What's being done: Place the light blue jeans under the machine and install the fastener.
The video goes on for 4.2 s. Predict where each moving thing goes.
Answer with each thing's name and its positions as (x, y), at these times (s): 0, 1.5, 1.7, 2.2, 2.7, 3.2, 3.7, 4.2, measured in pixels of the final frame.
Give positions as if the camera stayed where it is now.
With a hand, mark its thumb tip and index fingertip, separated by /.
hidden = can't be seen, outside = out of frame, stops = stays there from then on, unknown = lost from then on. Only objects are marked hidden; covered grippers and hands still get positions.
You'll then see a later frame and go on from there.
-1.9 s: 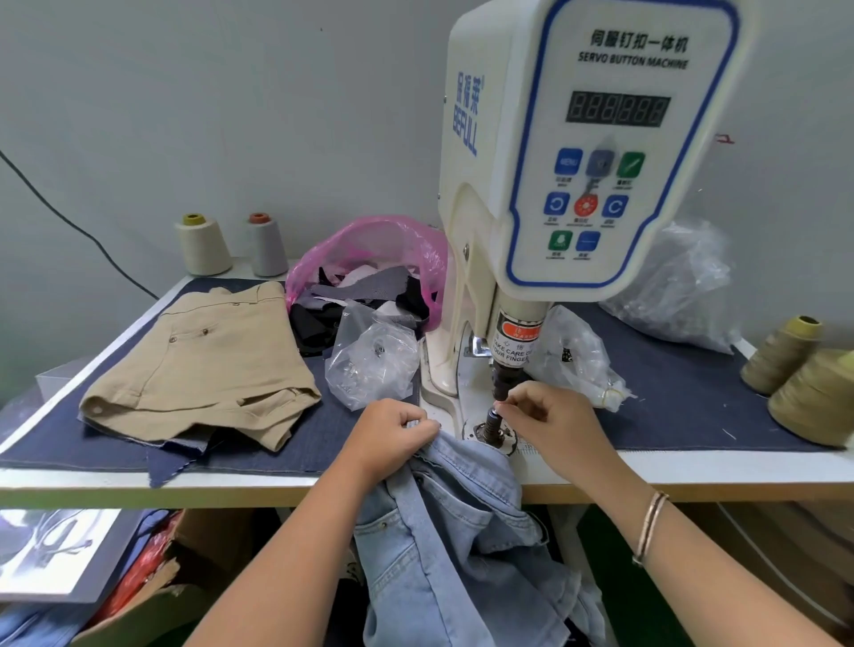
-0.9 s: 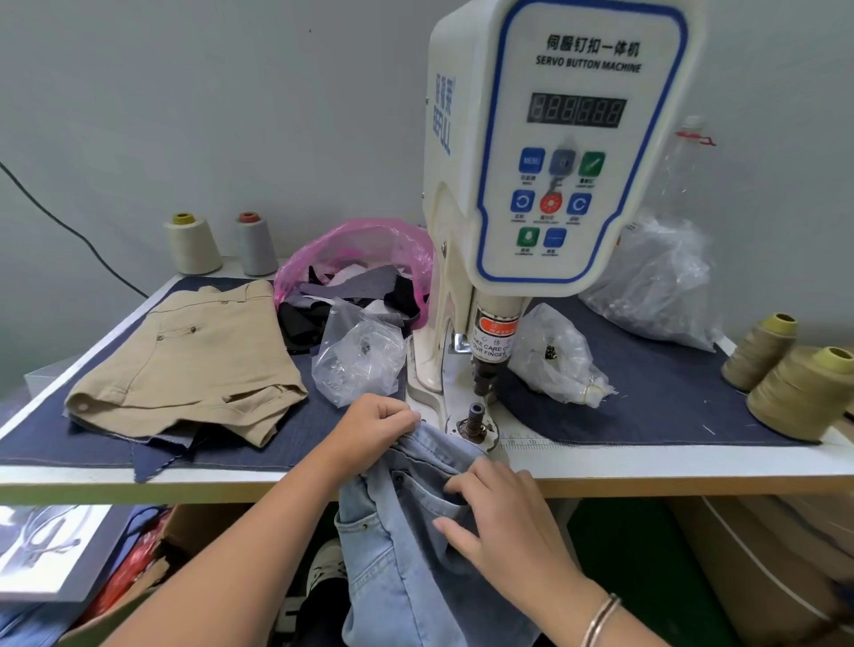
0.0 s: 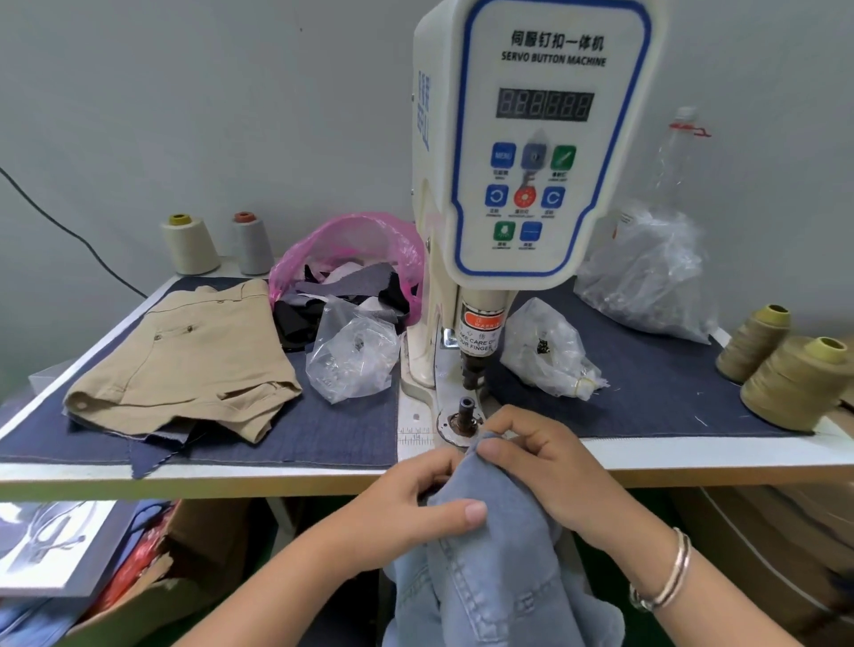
light blue jeans: (494, 554) (472, 520) (472, 521) (470, 521) (472, 527) (487, 545) (517, 526) (620, 485)
left hand: (488, 507)/(482, 482) (430, 406)/(423, 421) (430, 407)/(424, 421) (429, 408)/(423, 422) (436, 423)/(428, 440) (440, 472)/(446, 501) (485, 345)/(500, 369) (475, 456)/(500, 429)
right hand: (473, 443)/(471, 456) (491, 403)/(489, 419) (492, 402)/(492, 420) (492, 404)/(493, 422) (493, 410)/(496, 432) (500, 396)/(499, 414) (523, 391)/(498, 344) (673, 264)/(632, 262)

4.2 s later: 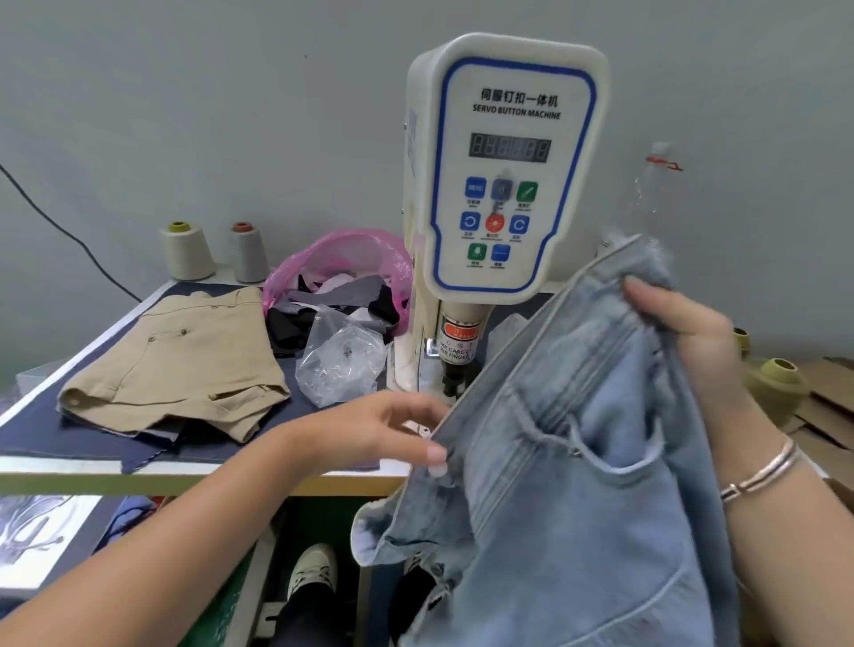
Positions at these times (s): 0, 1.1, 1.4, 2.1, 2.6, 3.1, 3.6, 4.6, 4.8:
light blue jeans: (574, 480) (412, 537) (457, 551) (466, 576) (461, 555) (435, 523) stops
left hand: (448, 454)/(473, 431) (494, 339)/(499, 374) (476, 345)/(475, 386) (439, 425)/(453, 423) (426, 425)/(425, 436) (385, 397)/(384, 415) (387, 403)/(386, 421) stops
right hand: (621, 285)/(586, 282) (490, 476)/(417, 460) (430, 440)/(407, 446) (465, 421)/(509, 452) (450, 430)/(485, 451) (520, 355)/(519, 351) (518, 354)/(518, 345) (523, 359)/(522, 360) (523, 359)/(520, 359)

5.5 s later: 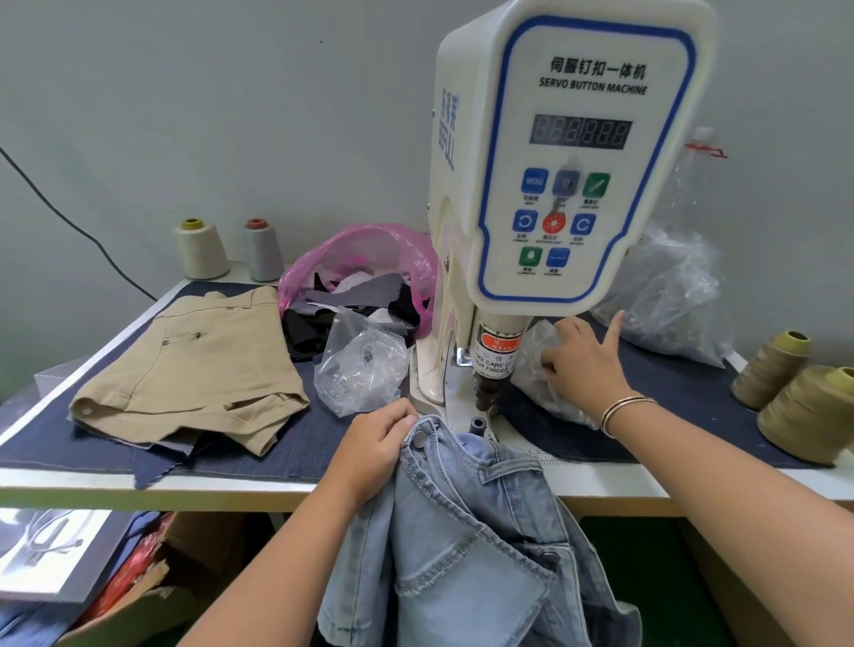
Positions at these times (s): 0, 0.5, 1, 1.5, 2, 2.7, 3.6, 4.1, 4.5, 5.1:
light blue jeans: (467, 544) (467, 545) (462, 552) (463, 555) (449, 560) (428, 557) (433, 564) (424, 565) (443, 554) (450, 557)
small metal fastener tack: hidden hidden hidden hidden hidden hidden hidden (368, 362) (405, 381) (477, 419)
left hand: (413, 417)/(412, 439) (412, 416)/(411, 439) (414, 417)/(411, 440) (413, 419)/(411, 440) (415, 417)/(410, 439) (405, 426)/(404, 445) (412, 430)/(400, 452) (413, 433)/(409, 455) (414, 428)/(407, 449) (415, 427)/(407, 448)
right hand: (549, 364)/(553, 374) (553, 333)/(571, 344) (487, 401)/(481, 422) (488, 399)/(474, 417) (482, 431)/(454, 441) (385, 358)/(371, 357) (373, 363)/(372, 372) (372, 349)/(371, 362) (469, 448)/(466, 454) (479, 422)/(483, 427)

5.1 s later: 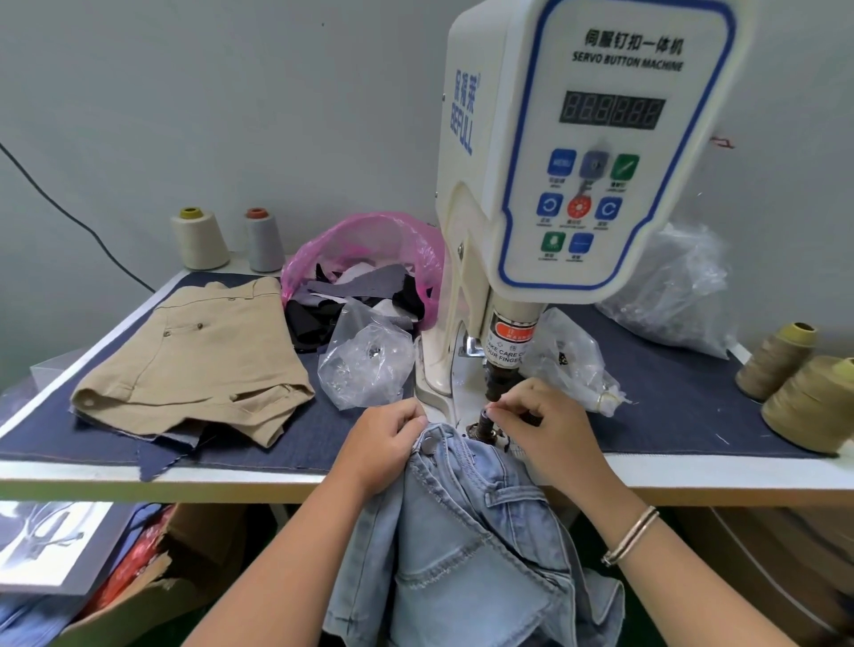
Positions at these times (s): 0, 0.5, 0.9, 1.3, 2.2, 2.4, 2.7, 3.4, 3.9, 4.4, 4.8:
light blue jeans: (460, 547) (459, 552) (465, 553) (511, 577) (468, 527) (466, 528) (462, 528) (463, 528) (461, 530) (466, 540) (460, 556)
small metal fastener cap: hidden hidden hidden hidden hidden hidden hidden hidden hidden (497, 438) (493, 480)
left hand: (424, 418)/(415, 439) (422, 414)/(415, 434) (433, 411)/(426, 424) (503, 482)/(485, 493) (447, 411)/(434, 420) (444, 413)/(437, 421) (437, 410)/(431, 415) (434, 408)/(430, 412) (433, 409)/(429, 415) (450, 426)/(441, 428) (449, 447)/(446, 452)
right hand: (488, 413)/(494, 417) (489, 503)/(481, 481) (511, 490)/(521, 507) (504, 443)/(507, 469) (506, 419)/(506, 399) (504, 427)/(513, 412) (515, 426)/(534, 408) (516, 428)/(539, 420) (517, 429)/(542, 421) (528, 447)/(549, 432) (595, 345)/(578, 347)

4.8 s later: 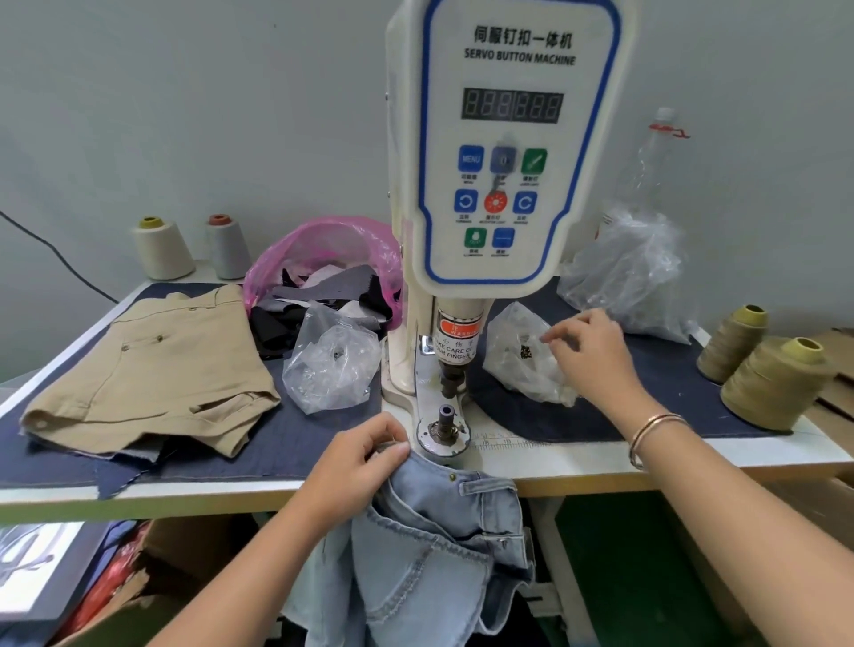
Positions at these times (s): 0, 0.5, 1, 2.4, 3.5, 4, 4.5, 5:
light blue jeans: (420, 554) (415, 550) (412, 550) (408, 557) (393, 553) (384, 560) (390, 564) (413, 559)
small metal fastener tack: hidden hidden hidden hidden hidden hidden (334, 380) (459, 401)
left hand: (408, 446)/(407, 452) (403, 443)/(396, 452) (402, 441)/(394, 451) (402, 440)/(393, 450) (399, 445)/(404, 442) (393, 445)/(406, 441) (384, 448)/(386, 453) (402, 441)/(392, 450)
right hand: (554, 337)/(537, 339) (528, 354)/(524, 351) (524, 341)/(532, 350) (456, 398)/(439, 398) (357, 356)/(344, 352) (343, 353)/(332, 349) (335, 381)/(342, 382) (459, 402)/(465, 401)

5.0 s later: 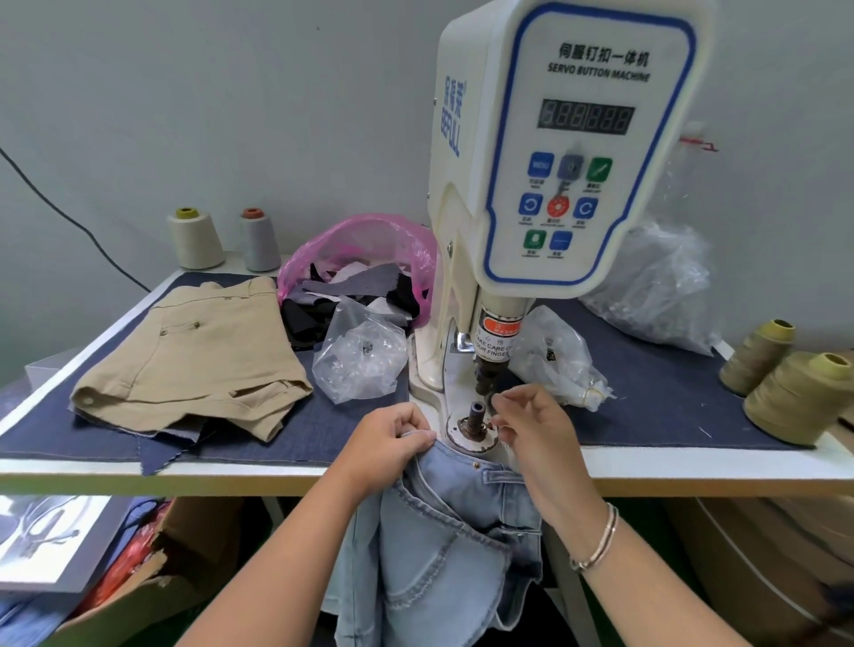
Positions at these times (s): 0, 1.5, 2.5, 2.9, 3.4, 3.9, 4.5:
light blue jeans: (440, 550) (468, 534) (483, 546) (478, 543) (469, 531) (464, 532) (453, 536)
left hand: (431, 435)/(422, 443) (478, 427)/(480, 411) (470, 447)/(501, 433) (472, 445)/(469, 458) (471, 418)/(466, 411) (465, 422)/(456, 412) (447, 415)/(432, 405)
right hand: (491, 399)/(499, 398) (497, 424)/(509, 444) (526, 440)/(527, 461) (517, 421)/(515, 430) (504, 393)/(502, 413) (505, 407)/(496, 419) (508, 408)/(500, 422)

